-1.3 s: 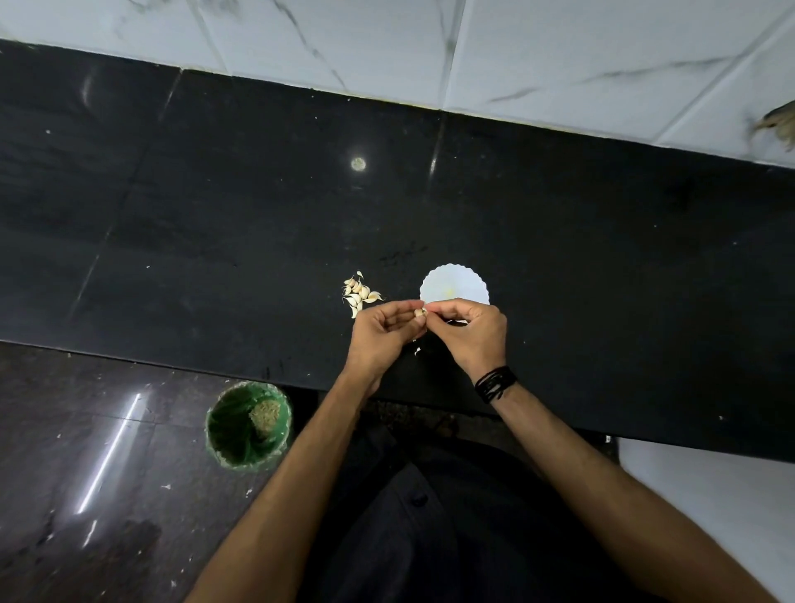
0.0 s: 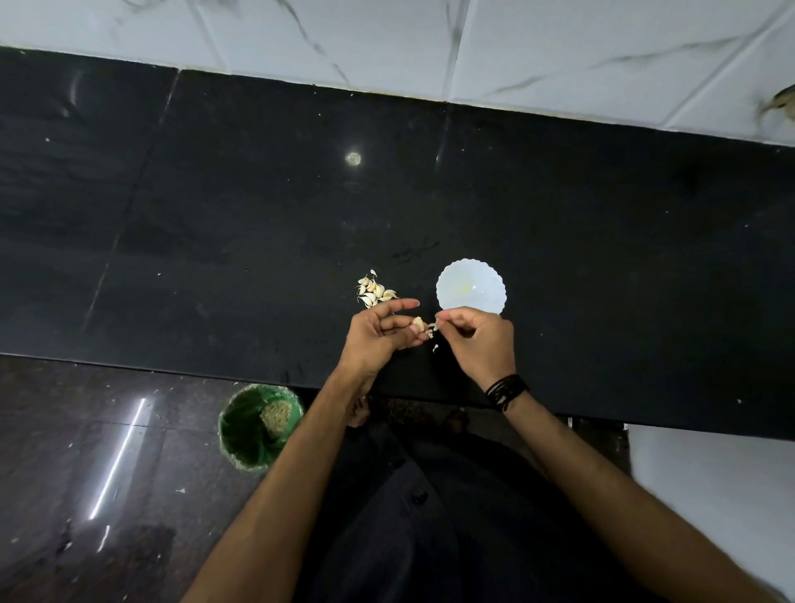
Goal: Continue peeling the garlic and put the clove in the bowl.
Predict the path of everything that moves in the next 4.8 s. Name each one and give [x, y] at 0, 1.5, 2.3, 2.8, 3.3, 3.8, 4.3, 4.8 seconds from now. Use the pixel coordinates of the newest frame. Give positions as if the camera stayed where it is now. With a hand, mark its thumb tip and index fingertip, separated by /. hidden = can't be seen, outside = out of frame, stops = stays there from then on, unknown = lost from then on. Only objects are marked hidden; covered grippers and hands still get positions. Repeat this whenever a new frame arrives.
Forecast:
small pale garlic clove: [420, 323] [471, 295] [459, 297] stops
left hand: [417, 331]/[417, 307] [439, 318]/[435, 299] [413, 322]/[410, 327] [373, 308]/[366, 318] [341, 307]/[335, 307] [341, 310]/[337, 308] [339, 313]/[336, 313] [372, 286]/[382, 314]
right hand: [443, 322]/[438, 317] [479, 296]/[476, 288] [492, 281]/[489, 264] [400, 314]/[396, 301] [381, 306]/[376, 294] [366, 303]/[367, 299] [366, 298]/[365, 301] [386, 311]/[384, 301]

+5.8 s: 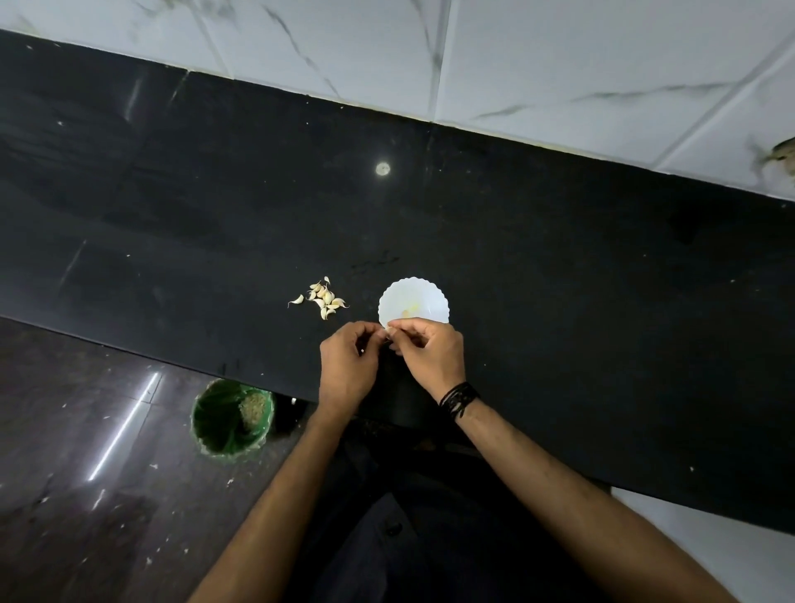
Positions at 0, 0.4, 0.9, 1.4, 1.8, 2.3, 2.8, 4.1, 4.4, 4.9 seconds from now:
small pale garlic clove: [385, 328] [384, 327] [369, 317] [356, 319] [357, 324] [363, 323] [353, 314] [359, 322] [361, 321] [367, 315]
left hand: [381, 332]/[385, 333] [379, 333]/[384, 337] [365, 320]/[369, 326] [346, 327]/[358, 319] [350, 326]/[355, 320] [349, 328]/[367, 321] [347, 322]/[355, 314] [354, 330]/[357, 323] [356, 328]/[357, 323] [363, 320]/[363, 317]
right hand: [392, 330]/[390, 326] [391, 332]/[388, 323] [373, 323]/[370, 310] [356, 325]/[361, 316] [355, 327]/[361, 320] [363, 327]/[363, 318] [364, 322]/[363, 315] [364, 323]/[359, 324] [365, 324]/[362, 322] [366, 319]/[365, 322]

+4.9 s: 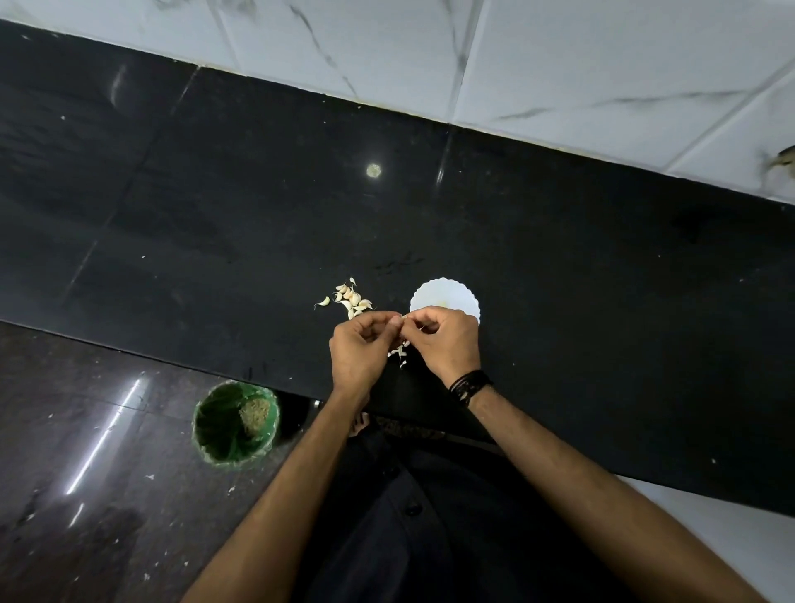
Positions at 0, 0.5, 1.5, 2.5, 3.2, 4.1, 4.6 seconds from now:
small pale garlic clove: [404, 317] [398, 325] [384, 327] [376, 338] [384, 330] [386, 331] [415, 319]
left hand: [400, 321]/[400, 319] [394, 327]/[390, 314] [373, 327]/[373, 318] [361, 340]/[352, 319] [372, 333]/[361, 320] [379, 334]/[368, 323] [372, 329]/[366, 323]
right hand: [403, 321]/[401, 324] [404, 327]/[406, 335] [387, 332]/[386, 324] [374, 340]/[376, 341] [405, 345]/[393, 322] [399, 337]/[387, 326] [421, 319]/[417, 312]

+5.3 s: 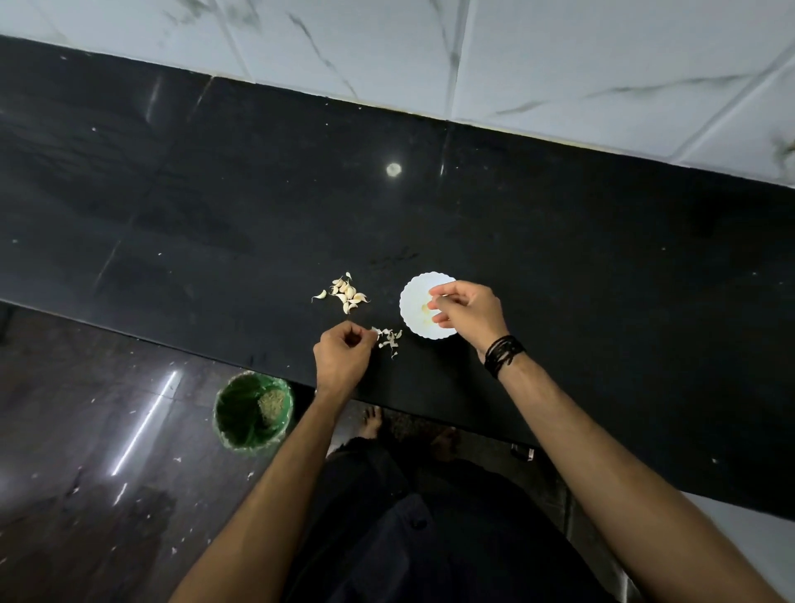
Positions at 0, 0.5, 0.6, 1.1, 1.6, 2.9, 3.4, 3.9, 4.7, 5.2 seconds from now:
small pale garlic clove: hidden hidden hidden hidden [353, 294] [367, 299] [375, 317] [375, 325] [380, 328] [383, 329]
left hand: [373, 328]/[369, 343] [350, 300]/[342, 326] [344, 296]/[336, 313] [317, 285]/[311, 294] [318, 280]/[314, 287] [365, 305]/[351, 289] [371, 321]/[348, 305] [372, 326]/[351, 311] [375, 329]/[362, 315] [370, 326]/[361, 308]
right hand: [440, 302]/[432, 296] [376, 316]/[368, 309] [370, 309]/[361, 303] [357, 293]/[355, 291] [359, 293]/[356, 294] [367, 304]/[369, 298] [376, 325]/[376, 316] [377, 332]/[376, 323] [378, 328]/[385, 319] [382, 329]/[383, 326]

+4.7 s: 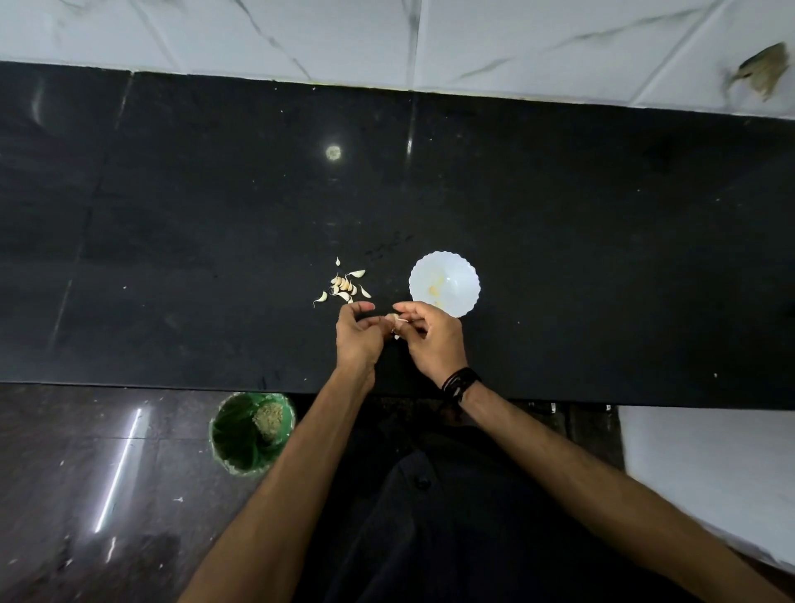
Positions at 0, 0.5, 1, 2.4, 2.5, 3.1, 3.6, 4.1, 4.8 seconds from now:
left hand: [391, 322]/[372, 310] [385, 320]/[373, 304] [395, 315]/[399, 314] [394, 315]/[394, 329] [394, 316]/[390, 331] [396, 321]/[389, 333] [393, 322]/[389, 332] [399, 316]/[399, 313] [397, 316]/[399, 309]

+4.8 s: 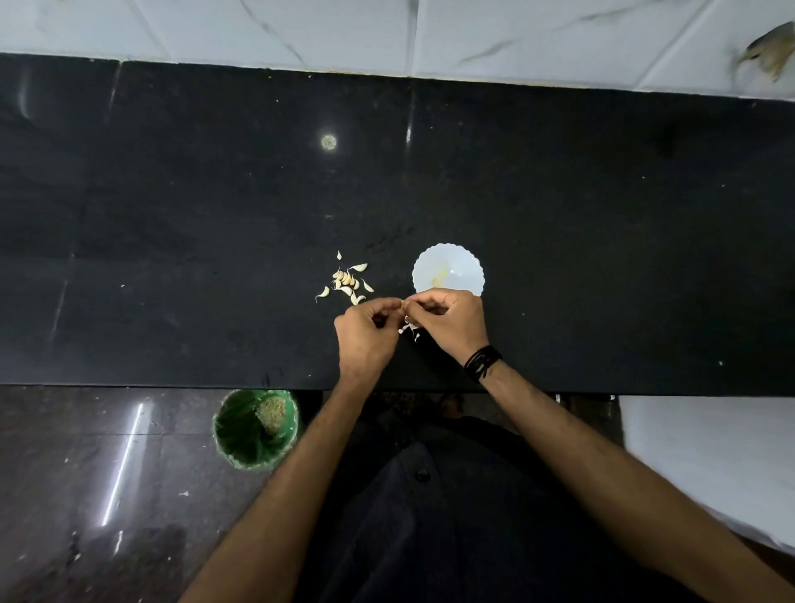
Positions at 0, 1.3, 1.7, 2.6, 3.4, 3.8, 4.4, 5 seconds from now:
small pale garlic clove: [405, 305] [395, 310] [393, 313] [386, 305] [392, 305] stops
left hand: [402, 310]/[403, 304] [384, 318]/[396, 307] [382, 330]/[401, 317] [384, 318]/[384, 310] [389, 312]/[387, 307] [395, 311]/[394, 311] [387, 308]/[396, 314] [391, 313]/[391, 328]
right hand: [410, 306]/[406, 304] [399, 315]/[399, 312] [396, 317]/[397, 317] [414, 314]/[403, 309] [401, 307]/[395, 307] [401, 312]/[400, 310] stops

